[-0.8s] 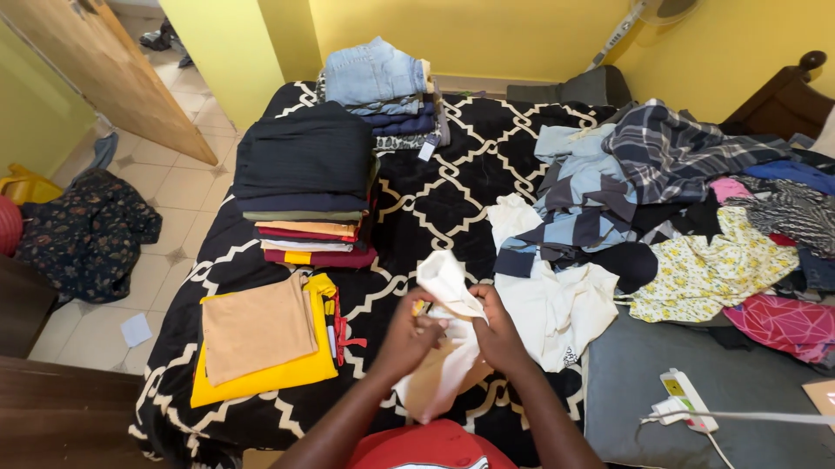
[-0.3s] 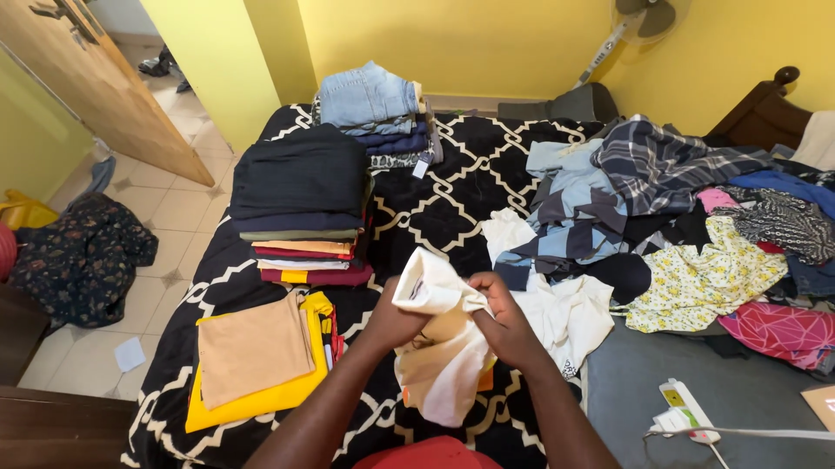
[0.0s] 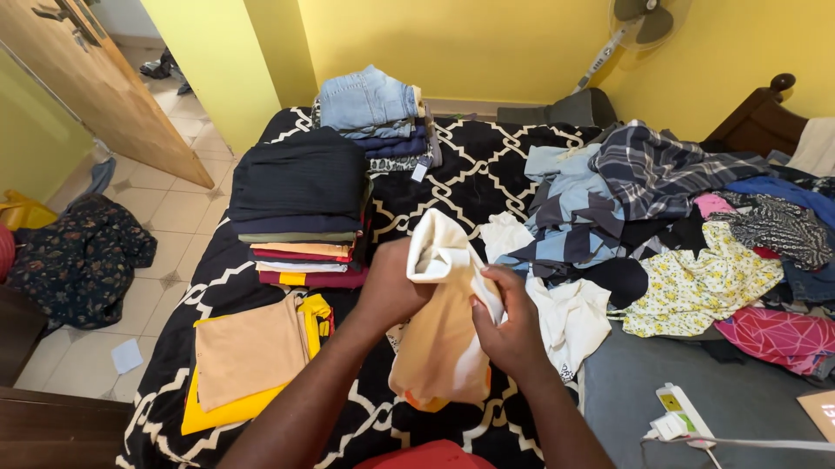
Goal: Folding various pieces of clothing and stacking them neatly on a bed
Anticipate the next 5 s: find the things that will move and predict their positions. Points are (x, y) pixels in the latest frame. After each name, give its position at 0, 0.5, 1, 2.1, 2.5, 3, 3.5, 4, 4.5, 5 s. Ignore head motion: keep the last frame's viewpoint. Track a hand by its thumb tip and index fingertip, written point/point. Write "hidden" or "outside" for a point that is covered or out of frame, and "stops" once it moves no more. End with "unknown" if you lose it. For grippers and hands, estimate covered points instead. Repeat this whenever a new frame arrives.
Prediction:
white shirt with orange flame print: (441, 323) (437, 309) (447, 291) (459, 366) (442, 323) (469, 167) (442, 254) (432, 322) (432, 331) (435, 335)
left hand: (440, 262)/(432, 269) (423, 256)/(416, 261) (390, 220)/(389, 206) (462, 327)/(487, 318) (444, 225)/(453, 227) (496, 68)/(483, 45) (420, 308)/(423, 269) (391, 447)/(393, 420) (388, 448)/(392, 447) (419, 351)/(413, 338)
right hand: (475, 301)/(484, 271) (446, 331)/(442, 311) (555, 300)/(548, 269) (492, 353)/(458, 325) (456, 361)/(453, 323) (513, 152)/(508, 149) (456, 301)/(449, 276) (449, 419)/(426, 392) (431, 439)/(406, 426) (430, 391)/(423, 391)

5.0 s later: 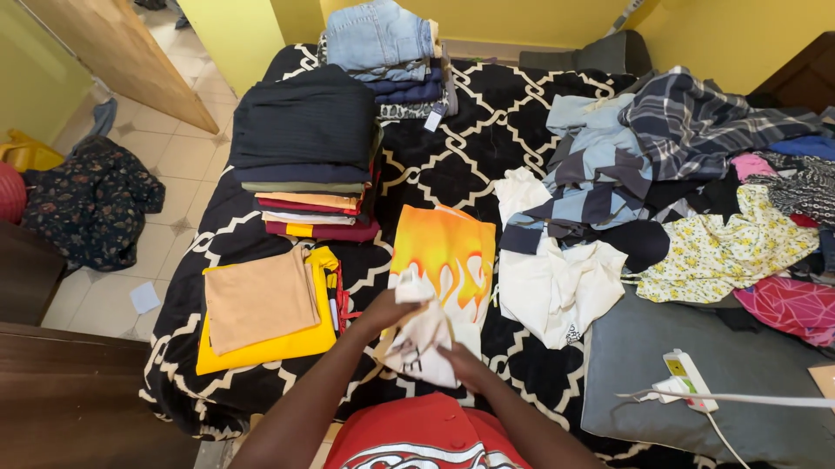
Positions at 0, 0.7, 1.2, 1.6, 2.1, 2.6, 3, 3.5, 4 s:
white shirt with orange flame print: (441, 289) (438, 284) (435, 306) (430, 314) (434, 302) (432, 300) (425, 341) (364, 324) (220, 289)
left hand: (424, 305)/(418, 292) (392, 338)/(390, 347) (426, 334)/(429, 328) (396, 313)/(405, 322) (399, 313)/(390, 315) (408, 303)/(398, 296) (395, 345)/(389, 344) (325, 335)/(322, 321) (169, 315)/(163, 301)
right hand: (433, 344)/(426, 343) (422, 375)/(405, 335) (434, 373)/(413, 360) (431, 295)/(427, 296) (456, 321)/(475, 299) (449, 301)/(459, 296) (451, 348)/(450, 340) (384, 323)/(394, 305) (255, 286)/(265, 267)

